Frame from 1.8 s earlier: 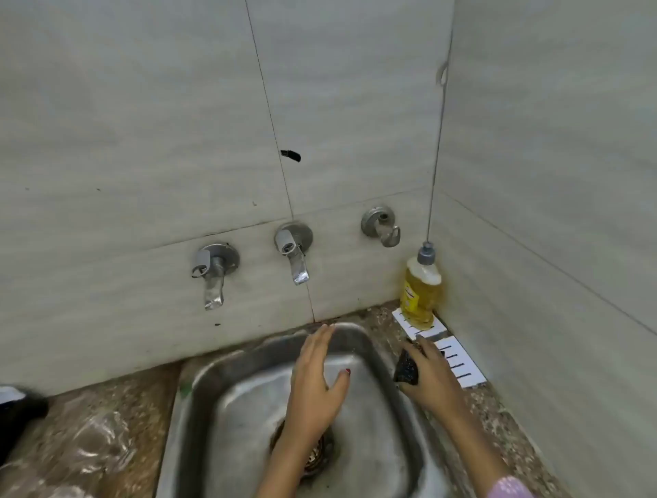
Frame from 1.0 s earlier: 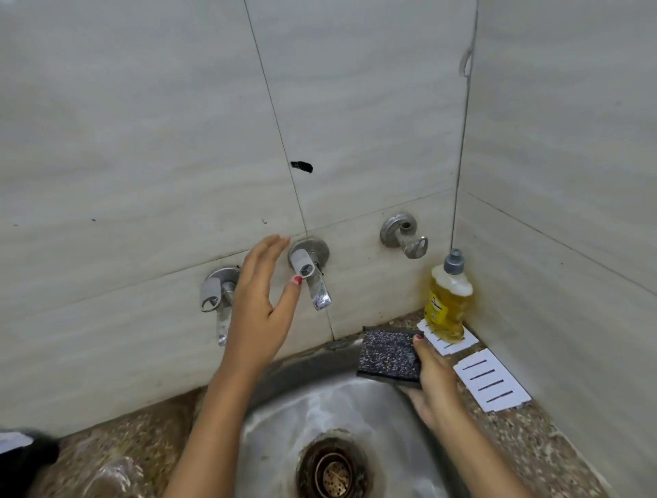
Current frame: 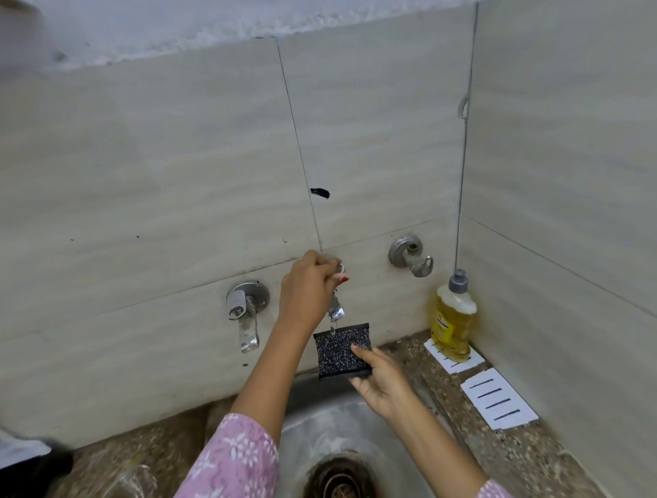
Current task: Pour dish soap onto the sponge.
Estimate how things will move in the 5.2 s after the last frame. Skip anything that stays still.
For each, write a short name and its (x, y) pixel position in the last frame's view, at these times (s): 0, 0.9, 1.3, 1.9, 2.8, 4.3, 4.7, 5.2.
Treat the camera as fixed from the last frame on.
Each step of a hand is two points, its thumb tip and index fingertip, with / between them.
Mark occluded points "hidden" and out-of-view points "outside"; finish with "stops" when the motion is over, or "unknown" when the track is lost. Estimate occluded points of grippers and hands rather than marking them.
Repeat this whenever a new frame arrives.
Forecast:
black scrub sponge: (343, 351) (324, 360) (326, 373) (337, 350) (337, 363) (322, 369) (324, 358) (332, 369)
left hand: (341, 270)/(337, 265) (304, 306)/(307, 292) (306, 332)/(308, 317) (304, 345)/(304, 331) (306, 356)/(306, 345) (293, 365)/(294, 350) (298, 365)/(295, 350) (325, 368)/(333, 366)
right hand: (345, 350)/(344, 343) (328, 362)/(330, 351) (329, 368)/(329, 369) (339, 358)/(343, 329) (327, 337)/(323, 347) (331, 369)/(323, 361) (337, 344)/(326, 339) (340, 353)/(331, 350)

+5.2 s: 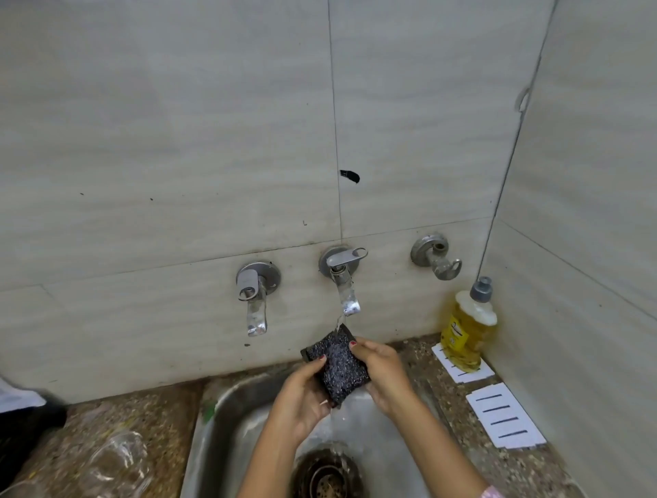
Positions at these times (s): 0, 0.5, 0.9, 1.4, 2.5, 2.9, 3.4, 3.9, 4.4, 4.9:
black scrub sponge: (337, 365) (341, 368) (329, 373) (311, 391) (311, 412) (321, 413) (360, 463) (338, 497) (338, 490) (344, 460)
yellow dish soap bottle: (469, 327) (469, 327) (469, 327) (469, 327) (471, 324) (466, 367) outside outside (445, 380) (426, 319)
chrome tap handle: (347, 257) (342, 259) (335, 262) (339, 255) (336, 269) stops
left hand: (330, 363)/(338, 361) (336, 366)/(334, 358) (322, 368)/(321, 359) (304, 391)/(304, 376) (304, 404)/(305, 407) (313, 404)/(319, 410) (354, 451)/(359, 461) (332, 484)/(338, 496) (327, 477)/(334, 490) (334, 446)/(338, 452)
right hand: (347, 349)/(338, 344) (348, 265)/(345, 238) (332, 256)/(338, 260) (340, 267)/(333, 264) (454, 327)/(485, 319) (455, 369)/(478, 351) (469, 479)/(495, 441) outside/(428, 456) (412, 380)/(367, 380) (380, 338)/(351, 348)

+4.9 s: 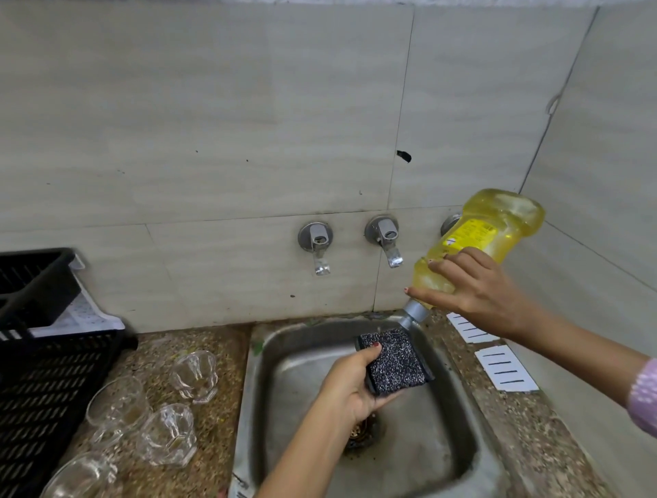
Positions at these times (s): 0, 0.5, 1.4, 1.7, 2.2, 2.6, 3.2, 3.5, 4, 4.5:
black scrub sponge: (394, 361) (396, 357) (438, 366) (451, 370) (450, 372) (455, 375) (451, 374) (452, 374) (406, 371) (396, 370)
yellow dish soap bottle: (475, 252) (471, 271) (526, 380) (532, 376) (529, 374) (528, 377) (525, 376) (528, 378) (488, 359) (471, 319)
left hand: (387, 353)/(390, 357) (389, 348)/(392, 350) (434, 359)/(435, 359) (446, 362)/(447, 360) (445, 365)/(447, 362) (450, 368)/(451, 367) (447, 366)/(449, 365) (447, 366)/(448, 365) (400, 363)/(403, 361) (391, 363)/(390, 362)
right hand: (434, 271)/(410, 278) (448, 287)/(418, 280) (511, 367)/(534, 348) (542, 345)/(544, 333) (538, 334)/(537, 333) (540, 338)/(548, 332) (524, 349)/(548, 338) (491, 399)/(521, 388) (490, 364)/(484, 341) (484, 311)/(468, 303)

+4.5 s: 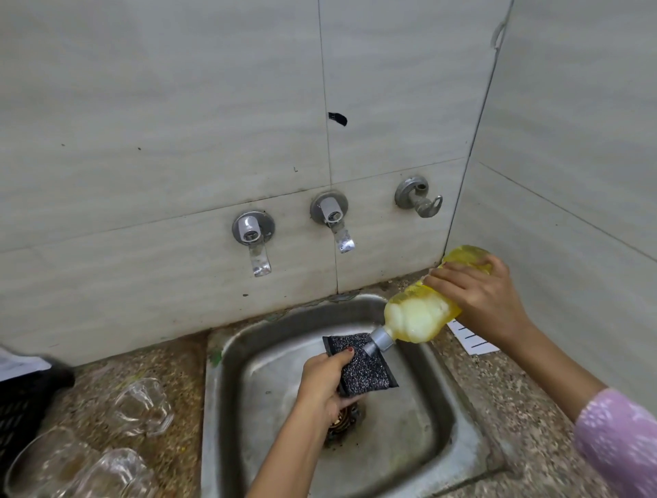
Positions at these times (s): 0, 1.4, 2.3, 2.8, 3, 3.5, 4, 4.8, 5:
black scrub sponge: (360, 363) (365, 354) (359, 338) (351, 334) (350, 336) (356, 331) (350, 352) (354, 336) (354, 337)
yellow dish soap bottle: (431, 301) (426, 277) (436, 317) (454, 268) (449, 264) (450, 260) stops
left hand: (354, 357)/(353, 356) (360, 346)/(358, 346) (357, 333)/(355, 331) (350, 329)/(350, 326) (349, 332)/(348, 328) (355, 327)/(356, 322) (349, 348)/(347, 343) (352, 332)/(354, 326) (352, 333)/(354, 327)
right hand: (445, 285)/(428, 278) (441, 255)/(426, 255) (428, 342)/(440, 323) (434, 280)/(457, 273) (430, 277)/(454, 267) (431, 276)/(455, 269) (417, 288)/(458, 266) (438, 268)/(456, 278) (439, 276)/(458, 277)

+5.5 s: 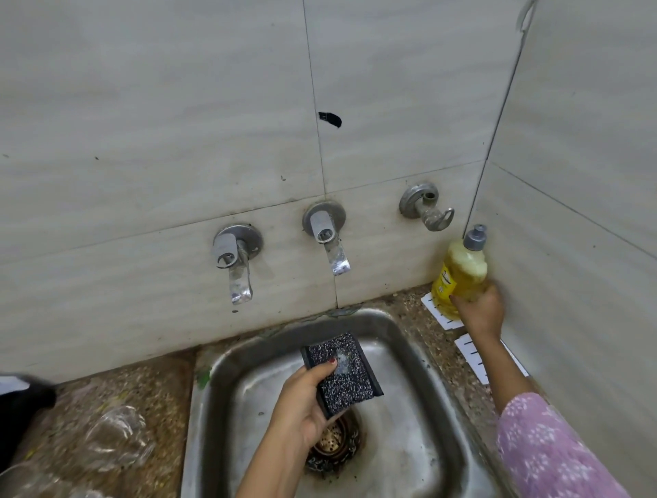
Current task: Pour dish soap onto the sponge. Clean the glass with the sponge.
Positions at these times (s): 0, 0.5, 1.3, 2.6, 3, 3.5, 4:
black scrub sponge: (342, 374) (335, 435) (257, 483) (262, 432) (281, 451) (342, 459) (387, 416)
clear footed glass cup: (118, 438) (118, 438) (118, 438) (97, 425) (155, 446) (223, 494) (283, 418)
left hand: (340, 369)/(342, 362) (333, 432)/(330, 421) (153, 479)/(148, 459) (102, 437)/(31, 396) (134, 464)/(135, 410) (239, 488)/(248, 453) (307, 434)/(279, 394)
right hand: (451, 294)/(472, 287) (331, 434)/(333, 418) (249, 478)/(247, 465) (262, 436)/(257, 419) (280, 456)/(276, 440) (342, 464)/(339, 446) (386, 420)/(385, 400)

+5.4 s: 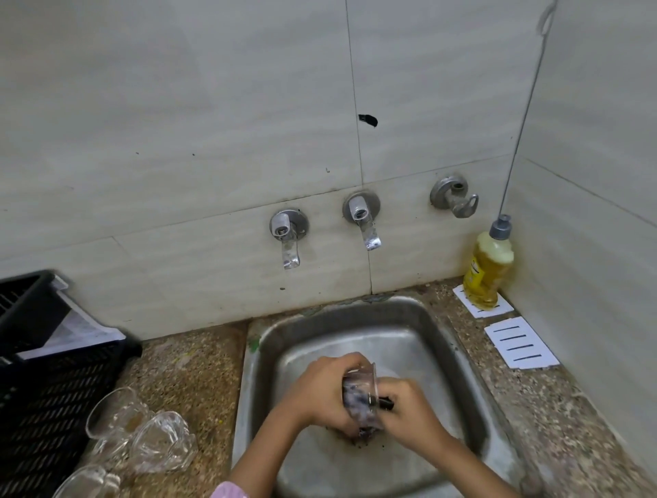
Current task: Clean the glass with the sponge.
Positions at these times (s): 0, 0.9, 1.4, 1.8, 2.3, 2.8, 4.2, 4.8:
black scrub sponge: (363, 398) (363, 380) (357, 386) (371, 369) (356, 366) (368, 362) (381, 358) (379, 363)
clear footed glass cup: (356, 396) (354, 386) (345, 388) (360, 371) (345, 358) (347, 354) (361, 358) (358, 358)
left hand: (359, 425)/(369, 376) (368, 416)/(376, 379) (363, 424)/(371, 381) (369, 398)/(363, 344) (324, 334)/(353, 331) (343, 340)/(350, 324) (374, 344)/(365, 329) (366, 333)/(346, 322)
right hand: (349, 407)/(349, 400) (359, 365)/(351, 372) (334, 380)/(334, 382) (360, 338)/(367, 369) (339, 360)/(338, 347) (367, 324)/(348, 335) (382, 325)/(372, 345) (390, 334)/(378, 345)

